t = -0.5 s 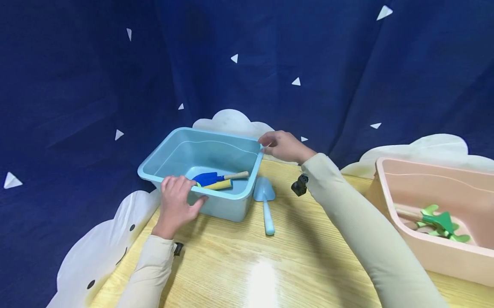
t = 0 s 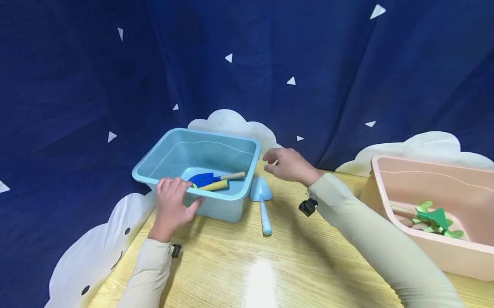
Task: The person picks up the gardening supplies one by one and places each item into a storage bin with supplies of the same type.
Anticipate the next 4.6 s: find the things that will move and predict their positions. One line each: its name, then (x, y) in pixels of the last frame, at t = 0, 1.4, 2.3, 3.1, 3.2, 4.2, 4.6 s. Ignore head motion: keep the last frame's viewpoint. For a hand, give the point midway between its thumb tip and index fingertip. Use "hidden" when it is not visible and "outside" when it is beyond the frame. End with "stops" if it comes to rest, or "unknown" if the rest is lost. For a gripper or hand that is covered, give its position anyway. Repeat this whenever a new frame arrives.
light blue trowel: (262, 203) (262, 202) (262, 202) (264, 203) (263, 203) (265, 202) (279, 190)
right hand: (266, 164) (263, 211) (264, 212) (267, 209) (267, 210) (270, 211) (284, 201)

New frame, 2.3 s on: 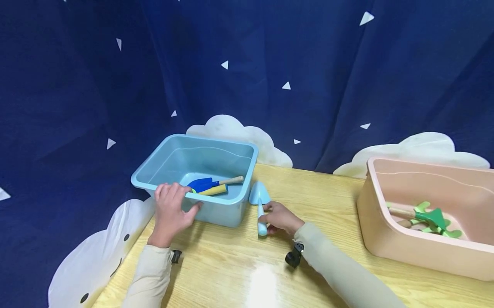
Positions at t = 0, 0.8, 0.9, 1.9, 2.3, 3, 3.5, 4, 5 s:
light blue trowel: (260, 205) (262, 206) (262, 207) (264, 205) (276, 193) (282, 179) (279, 177) (268, 166) (238, 148)
right hand: (262, 215) (266, 212) (265, 214) (268, 214) (282, 203) (292, 194) (290, 194) (283, 183) (255, 160)

